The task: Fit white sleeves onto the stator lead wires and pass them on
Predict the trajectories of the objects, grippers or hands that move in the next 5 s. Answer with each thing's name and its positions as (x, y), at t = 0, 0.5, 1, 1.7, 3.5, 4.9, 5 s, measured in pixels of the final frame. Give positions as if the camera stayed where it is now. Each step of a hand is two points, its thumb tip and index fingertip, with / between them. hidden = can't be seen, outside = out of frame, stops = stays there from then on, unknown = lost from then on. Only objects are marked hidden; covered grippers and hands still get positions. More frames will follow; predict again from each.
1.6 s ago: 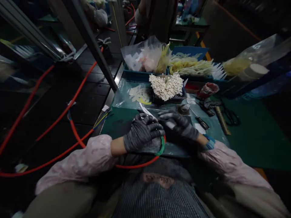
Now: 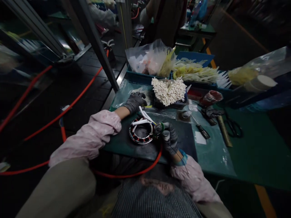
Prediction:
stator with white-sleeved leads and red cable: (141, 130) (142, 130) (145, 131) (142, 129) (143, 145) (155, 146) (156, 146)
curved green circuit board: (163, 127) (167, 127) (171, 123) (137, 134) (141, 156) (151, 152) (152, 152)
curved yellow insulation strip: (147, 107) (141, 96) (149, 138) (134, 133) hidden hidden hidden
left hand: (143, 106)/(144, 105) (135, 101)/(137, 98) (142, 140)/(145, 136) (126, 125)/(129, 125) (145, 162)/(140, 132) (157, 153)/(158, 132) (158, 154)/(161, 132)
right hand: (163, 132)/(159, 129) (164, 133)/(162, 128) (171, 127)/(164, 126) (136, 137)/(137, 133) (153, 154)/(146, 145) (162, 152)/(155, 146) (161, 153)/(155, 147)

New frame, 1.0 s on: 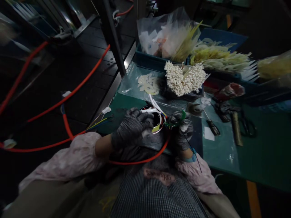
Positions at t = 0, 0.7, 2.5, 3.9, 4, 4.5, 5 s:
stator with white-sleeved leads and red cable: (152, 121) (149, 119) (150, 135) (162, 137) (163, 137) (163, 130) (156, 120)
curved green circuit board: (182, 116) (143, 123) (147, 146) (157, 143) (157, 142) (157, 139) (158, 126)
curved yellow insulation strip: (156, 128) (141, 122) hidden hidden hidden hidden hidden
left hand: (148, 130)/(151, 126) (134, 113)/(136, 113) (151, 152)/(150, 121) (163, 144)/(168, 124) (164, 145)/(171, 124) (162, 136)/(167, 116) (153, 123)/(157, 113)
right hand: (182, 119)/(173, 118) (142, 126)/(143, 122) (159, 144)/(154, 136) (168, 144)/(162, 137) (167, 144)/(162, 138) (165, 136)/(160, 130) (162, 119)/(157, 116)

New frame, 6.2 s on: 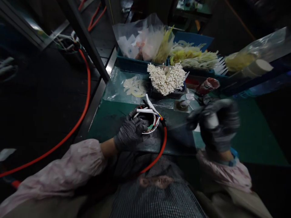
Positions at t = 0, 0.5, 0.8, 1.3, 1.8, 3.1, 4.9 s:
white cable tie: hidden (148, 126) (147, 118) (153, 130) (152, 126) (158, 116) (155, 106)
left hand: (148, 129)/(147, 130) (149, 133)/(147, 130) (151, 130)/(150, 130) (150, 130)/(147, 131) (150, 132)/(151, 129) (134, 126)/(138, 128) (144, 133)/(143, 127)
right hand: (197, 109)/(202, 111) (157, 146)/(153, 142) (147, 123)/(147, 122) (152, 123)/(151, 121) (151, 136)/(148, 132) (144, 113)/(137, 105) (151, 148)/(146, 143)

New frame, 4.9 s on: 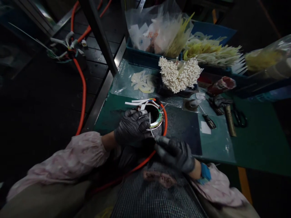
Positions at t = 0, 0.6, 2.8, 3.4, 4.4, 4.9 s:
stator with white-sleeved leads and red cable: (151, 116) (150, 116) hidden (154, 132) (168, 123) (166, 119)
curved green circuit board: (158, 122) (152, 127) hidden (158, 136) (169, 128) (169, 125)
white cable tie: (164, 104) (164, 103) hidden (169, 148) (183, 106) (183, 106)
white cable tie: (151, 127) (155, 124) hidden (157, 157) (178, 144) (179, 140)
small white glue bottle: (194, 104) (194, 104) (161, 133) (164, 147) (187, 129) (199, 123)
right hand: (157, 147)/(152, 140) (154, 120)/(150, 118) (160, 137)/(160, 130) (161, 146)/(158, 142) (177, 129)/(181, 123) (194, 123)/(193, 118)

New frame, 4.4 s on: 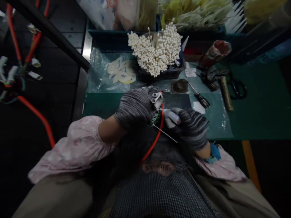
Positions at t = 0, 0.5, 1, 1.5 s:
stator with white-sleeved leads and red cable: (153, 113) (152, 109) (144, 114) (144, 121)
curved green circuit board: (155, 118) (155, 115) (147, 123) (145, 129)
white cable tie: (165, 91) (167, 90) (161, 121) (155, 129)
white cable tie: (165, 134) (167, 128) (142, 140) (137, 147)
small white glue bottle: (172, 116) (185, 106) (183, 80) (183, 82)
left hand: (158, 99)/(158, 99) (163, 93)/(154, 95) (138, 114)/(145, 97) (139, 125)/(149, 110)
right hand: (164, 117)/(168, 110) (182, 107)/(181, 102) (188, 82)/(194, 70) (155, 130)/(151, 128)

